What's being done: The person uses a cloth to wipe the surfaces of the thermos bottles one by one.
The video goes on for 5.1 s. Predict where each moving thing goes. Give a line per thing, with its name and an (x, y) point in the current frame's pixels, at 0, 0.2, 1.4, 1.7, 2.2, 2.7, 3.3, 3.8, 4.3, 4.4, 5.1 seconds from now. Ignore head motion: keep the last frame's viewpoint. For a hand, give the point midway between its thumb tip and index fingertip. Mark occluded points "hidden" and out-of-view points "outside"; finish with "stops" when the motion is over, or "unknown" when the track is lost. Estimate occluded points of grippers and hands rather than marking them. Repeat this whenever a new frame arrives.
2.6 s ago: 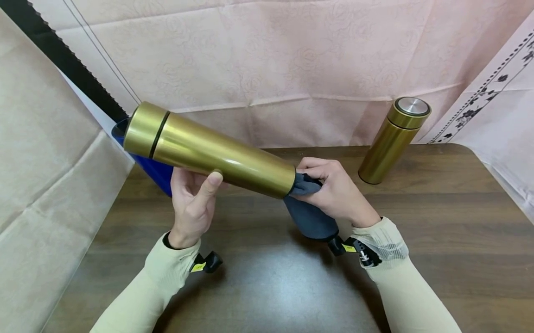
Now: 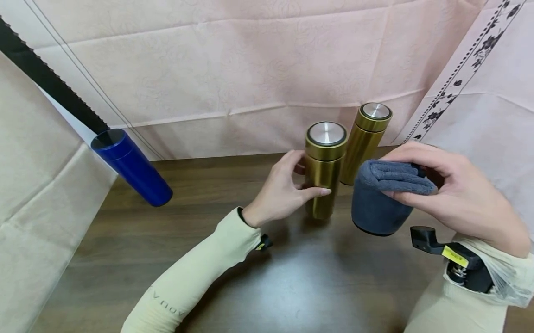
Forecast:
gold thermos bottle: (324, 173) (345, 168) (423, 152) (429, 150) (430, 152) (419, 149) stops
dark gray cloth: (384, 196) (384, 201) (404, 209) (411, 207) (420, 211) (413, 210) (398, 208) (392, 208) (386, 208) (386, 208) (377, 207)
blue thermos bottle: (133, 168) (133, 168) (133, 168) (133, 168) (133, 168) (133, 168) (133, 168) (133, 168) (134, 168) (135, 168) (155, 168)
left hand: (321, 175) (341, 172) (404, 163) (408, 163) (407, 168) (341, 178) (193, 152) (112, 140) (105, 143) (105, 142) (132, 141)
right hand: (379, 180) (382, 184) (400, 184) (407, 181) (418, 185) (409, 187) (394, 185) (386, 183) (377, 185) (375, 185) (366, 185)

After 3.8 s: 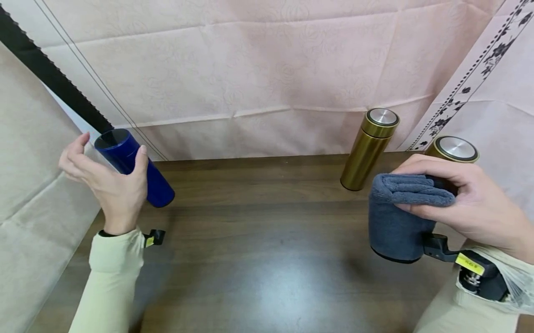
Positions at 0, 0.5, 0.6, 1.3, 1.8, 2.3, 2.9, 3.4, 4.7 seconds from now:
dark gray cloth: (400, 216) (394, 216) (393, 216) (384, 214) (374, 214) (356, 210) (339, 200) (333, 193) (313, 193)
blue thermos bottle: (137, 166) (137, 169) (138, 168) (158, 169) (206, 176) (266, 184) (280, 192) stops
left hand: (116, 140) (109, 142) (108, 142) (136, 141) (192, 148) (262, 160) (279, 169) stops
right hand: (394, 191) (384, 192) (382, 192) (373, 192) (359, 192) (341, 188) (326, 177) (327, 161) (308, 194)

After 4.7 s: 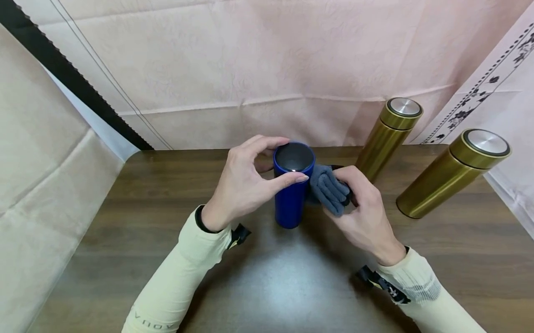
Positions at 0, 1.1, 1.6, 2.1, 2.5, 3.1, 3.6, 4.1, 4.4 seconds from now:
dark gray cloth: (328, 189) (316, 207) (320, 209) (318, 200) (294, 211) (307, 220) (303, 225) (321, 193) (302, 206)
right hand: (323, 190) (314, 223) (317, 205) (309, 197) (287, 215) (285, 225) (305, 217) (319, 194) (291, 207)

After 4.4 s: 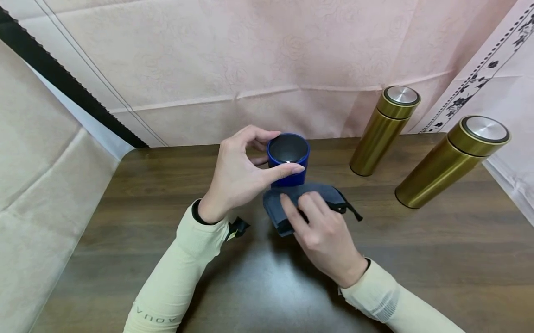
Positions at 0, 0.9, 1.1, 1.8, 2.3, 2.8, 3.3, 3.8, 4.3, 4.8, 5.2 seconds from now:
dark gray cloth: (298, 201) (294, 226) (298, 215) (303, 194) (303, 209) (311, 229) (320, 207) (304, 199) (313, 217) (294, 215) (339, 192)
right hand: (286, 202) (293, 223) (303, 214) (272, 189) (266, 204) (273, 223) (275, 200) (261, 201) (271, 213) (289, 212) (331, 171)

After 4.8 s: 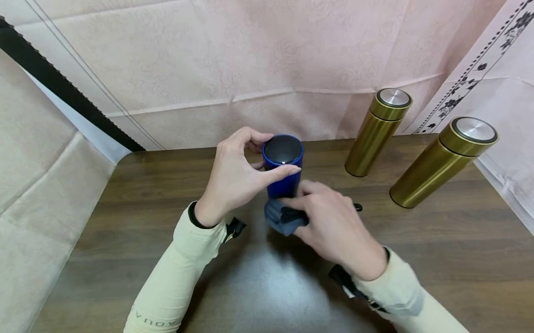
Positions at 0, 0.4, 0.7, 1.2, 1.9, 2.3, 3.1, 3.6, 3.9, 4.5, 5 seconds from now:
dark gray cloth: (290, 216) (334, 192) (311, 190) (311, 183) (315, 219) (324, 190) (309, 201) (314, 203) (326, 187) (313, 182) (310, 208)
right hand: (285, 213) (326, 172) (318, 161) (302, 163) (298, 199) (310, 173) (293, 175) (296, 184) (311, 170) (301, 160) (291, 187)

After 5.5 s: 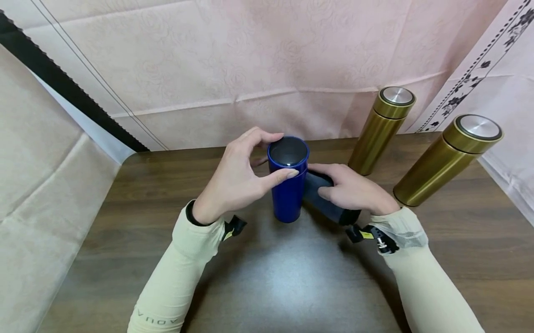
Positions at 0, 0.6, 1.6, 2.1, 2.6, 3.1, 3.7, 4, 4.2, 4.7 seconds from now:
dark gray cloth: (323, 196) (318, 184) (320, 197) (316, 187) (312, 208) (321, 201) (321, 183) (315, 193) (314, 201) (314, 206)
right hand: (307, 176) (305, 163) (306, 175) (304, 163) (294, 184) (306, 181) (309, 162) (299, 171) (294, 175) (290, 183)

